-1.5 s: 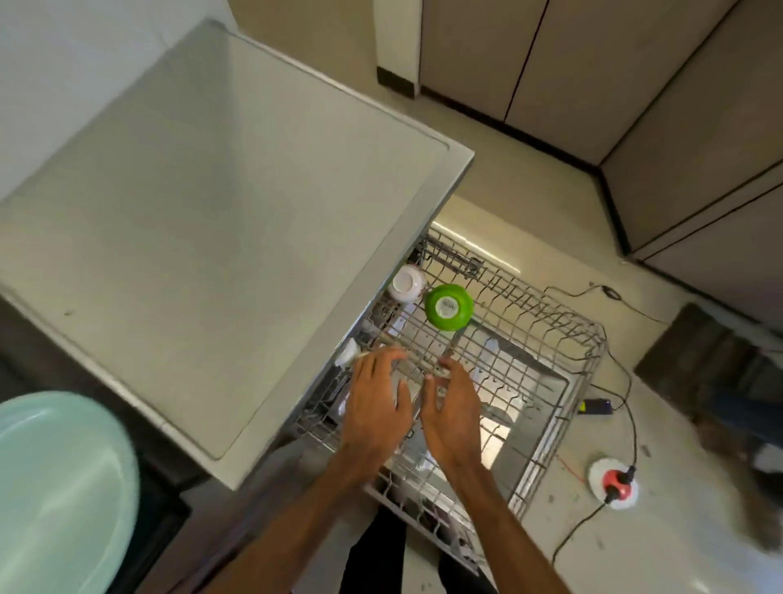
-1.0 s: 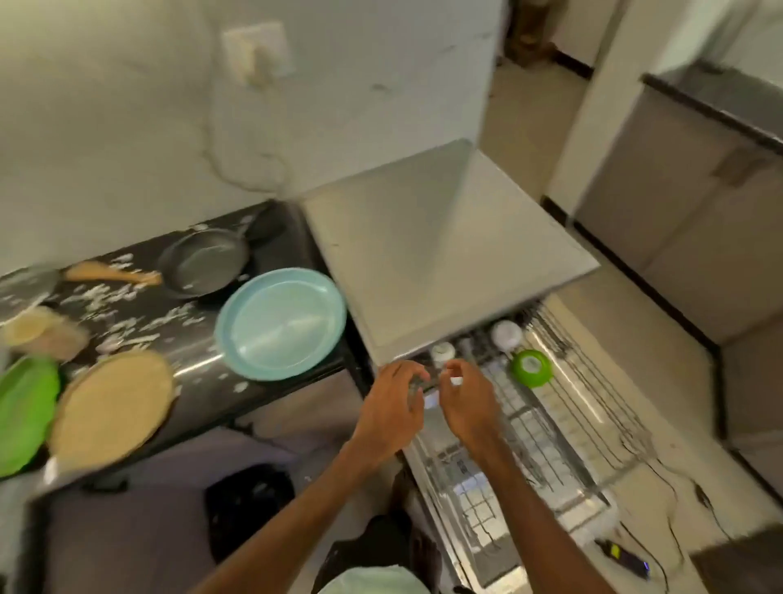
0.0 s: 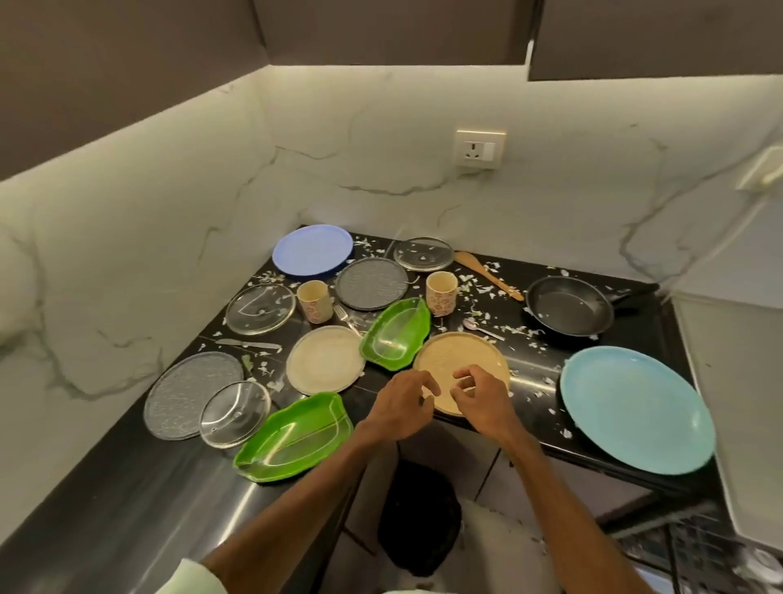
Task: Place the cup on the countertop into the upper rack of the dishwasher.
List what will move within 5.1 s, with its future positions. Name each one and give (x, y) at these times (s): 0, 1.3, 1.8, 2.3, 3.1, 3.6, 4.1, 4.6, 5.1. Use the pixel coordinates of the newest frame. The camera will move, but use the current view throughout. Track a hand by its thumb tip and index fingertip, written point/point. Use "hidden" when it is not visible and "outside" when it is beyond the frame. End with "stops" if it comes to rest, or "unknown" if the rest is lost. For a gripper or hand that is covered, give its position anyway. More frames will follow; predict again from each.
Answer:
cream cup with red flowers: (314, 301) (316, 290) (332, 289) (420, 298) outside outside outside outside outside
cream cup with red flowers: (442, 293) (445, 286) (450, 292) (516, 317) outside outside outside outside outside
left hand: (430, 400)/(438, 394) (340, 307)/(311, 282) (337, 292)/(328, 304) (405, 282)/(420, 296) outside outside outside outside outside
right hand: (455, 389)/(456, 378) (441, 305)/(446, 296) (439, 302)/(453, 302) (517, 309)/(530, 314) outside outside outside outside outside

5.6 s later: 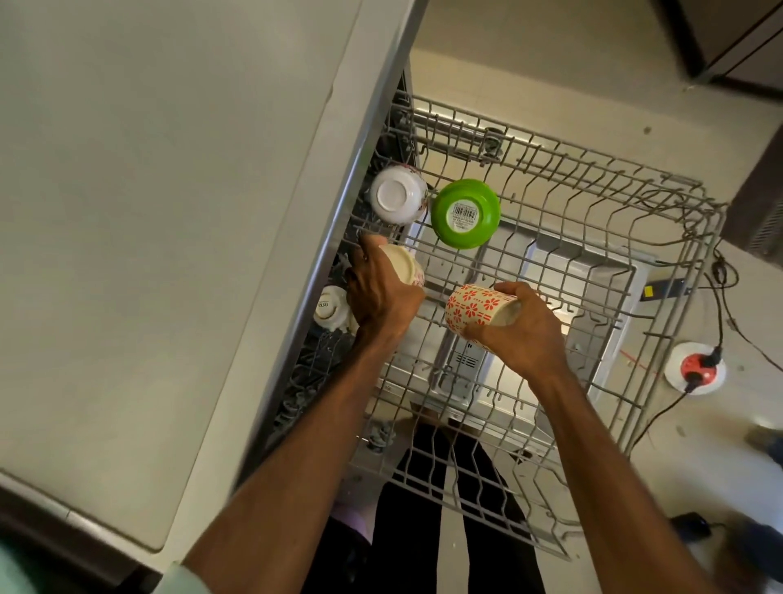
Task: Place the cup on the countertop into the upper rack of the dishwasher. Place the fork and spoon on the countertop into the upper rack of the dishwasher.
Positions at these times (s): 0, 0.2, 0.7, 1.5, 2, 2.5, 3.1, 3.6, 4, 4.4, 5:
cream cup with red flowers: (481, 311) (475, 303) (449, 294) (456, 301) stops
left hand: (421, 288)/(373, 238) (422, 292)/(377, 243) (415, 301)/(384, 240) (401, 367)/(391, 315) outside outside outside outside outside outside outside
right hand: (464, 324)/(498, 284) (453, 323)/(492, 275) (425, 324)/(462, 271) (452, 358)/(477, 316) (329, 583)/(314, 557) outside outside outside outside outside outside

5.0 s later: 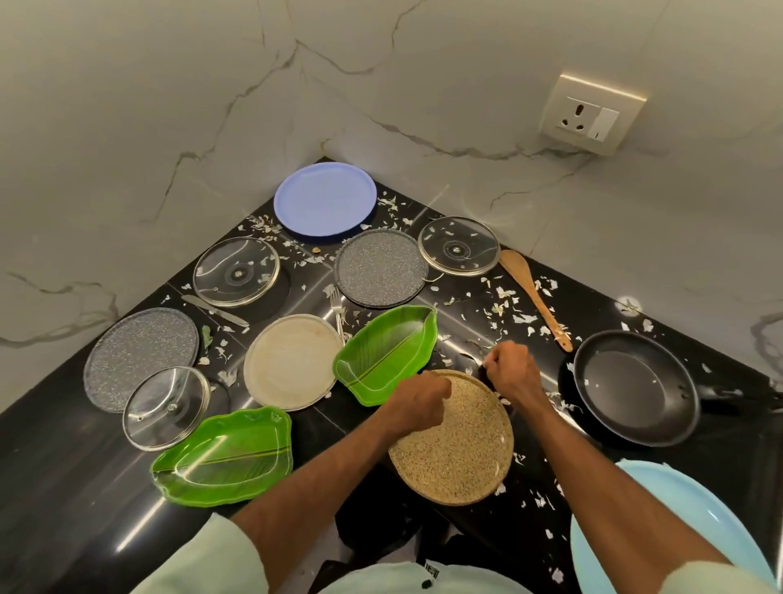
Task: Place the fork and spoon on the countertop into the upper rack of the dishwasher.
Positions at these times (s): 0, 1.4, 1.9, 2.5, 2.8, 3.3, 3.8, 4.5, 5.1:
metal fork: (338, 312) (353, 304) (401, 397) outside outside outside outside outside outside
small metal spoon: (475, 359) (436, 351) (456, 418) outside outside outside outside outside outside
left hand: (435, 397)/(443, 391) (358, 311)/(355, 314) (399, 412)/(391, 410) outside outside outside outside outside outside
right hand: (493, 362)/(491, 372) (434, 356)/(434, 358) (448, 430)/(457, 425) outside outside outside outside outside outside

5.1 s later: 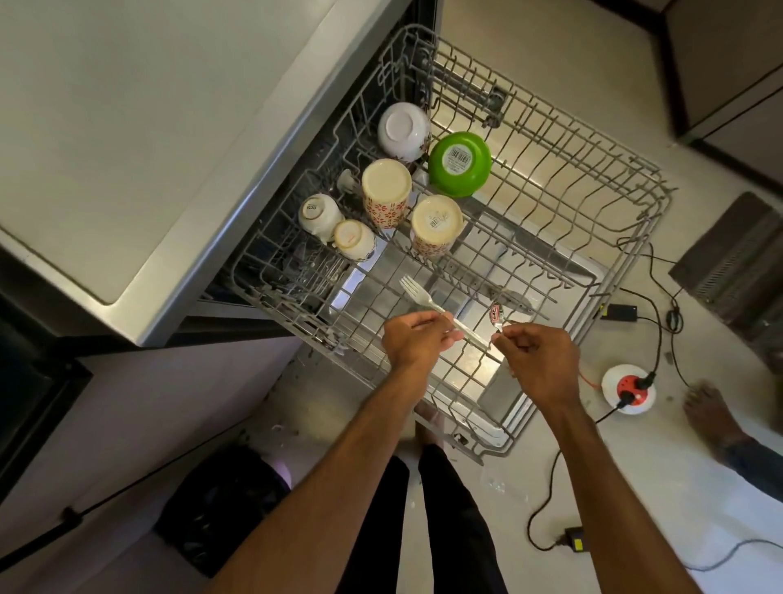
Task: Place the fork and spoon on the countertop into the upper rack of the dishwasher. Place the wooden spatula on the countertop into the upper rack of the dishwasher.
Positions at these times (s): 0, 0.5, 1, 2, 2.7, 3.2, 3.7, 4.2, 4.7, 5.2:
metal fork: (442, 312) hidden hidden (464, 317) (436, 305) (436, 305) (436, 305) hidden hidden hidden
small metal spoon: (499, 326) (507, 324) (500, 325) (493, 313) (455, 295) (456, 303) (461, 307) hidden hidden hidden
left hand: (451, 323)/(446, 318) (444, 302)/(425, 306) (467, 310)/(434, 315) (478, 317)/(434, 307) (417, 331)/(422, 337) (417, 337)/(423, 342) (417, 341)/(424, 343) (357, 345)/(372, 350) outside outside
right hand: (495, 336)/(497, 336) (501, 336)/(503, 333) (497, 335)/(498, 332) (491, 327)/(495, 319) (468, 309)/(469, 301) (476, 316)/(478, 311) (481, 320)/(478, 317) (388, 328)/(383, 322) outside outside

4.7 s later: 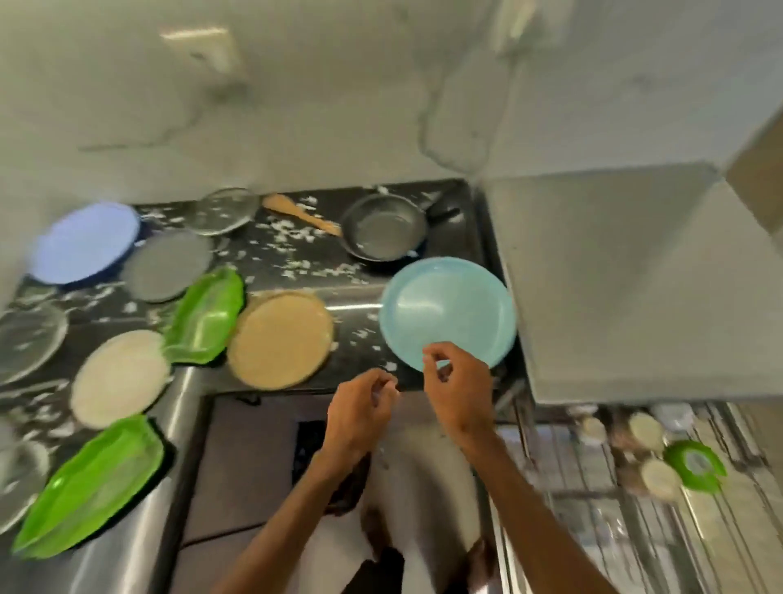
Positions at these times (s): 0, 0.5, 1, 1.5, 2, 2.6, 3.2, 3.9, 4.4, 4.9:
wooden spatula: (300, 214) (300, 214) (300, 214) (285, 208) (294, 231) (290, 247) (352, 308) (689, 455) (755, 586) (741, 554)
left hand: (393, 385)/(396, 386) (202, 375)/(207, 373) (237, 334)/(240, 329) (259, 328)/(265, 319) (255, 325)/(259, 313) (267, 317)/(272, 315) (313, 359)/(319, 348) (571, 437)/(583, 431) (654, 492)/(659, 486) (681, 506)/(697, 481)
right hand: (429, 359)/(425, 353) (274, 340)/(269, 336) (293, 289)/(285, 291) (304, 252)/(310, 230) (306, 251)/(308, 249) (293, 268)/(295, 270) (361, 339)/(366, 345) (671, 498)/(667, 504) outside (744, 586)/(733, 575)

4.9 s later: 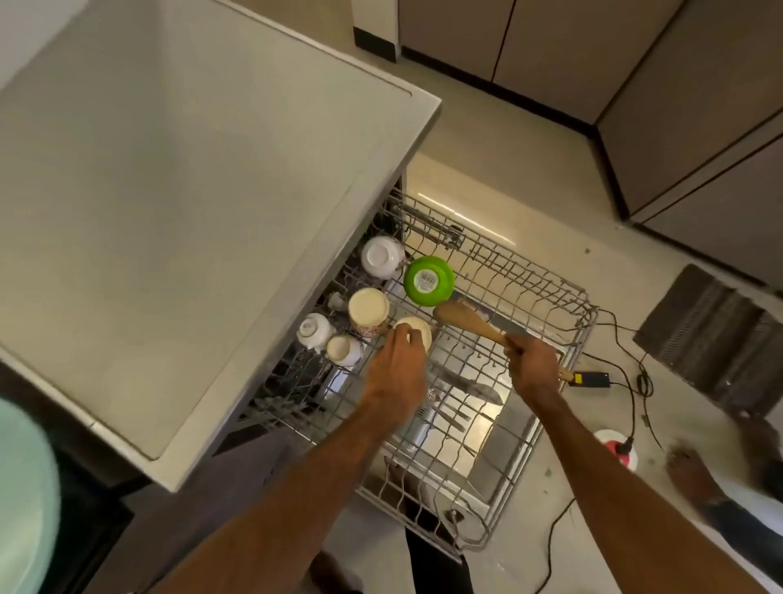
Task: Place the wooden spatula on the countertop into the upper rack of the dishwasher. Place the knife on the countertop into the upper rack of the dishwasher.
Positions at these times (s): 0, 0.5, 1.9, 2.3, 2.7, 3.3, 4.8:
left hand: (422, 365)/(414, 326) (418, 378)/(415, 339) (387, 391)/(392, 372) outside/(86, 583) outside unknown
right hand: (513, 351)/(503, 351) (504, 349)/(498, 346) (482, 359)/(475, 353) (128, 555)/(104, 555) outside unknown

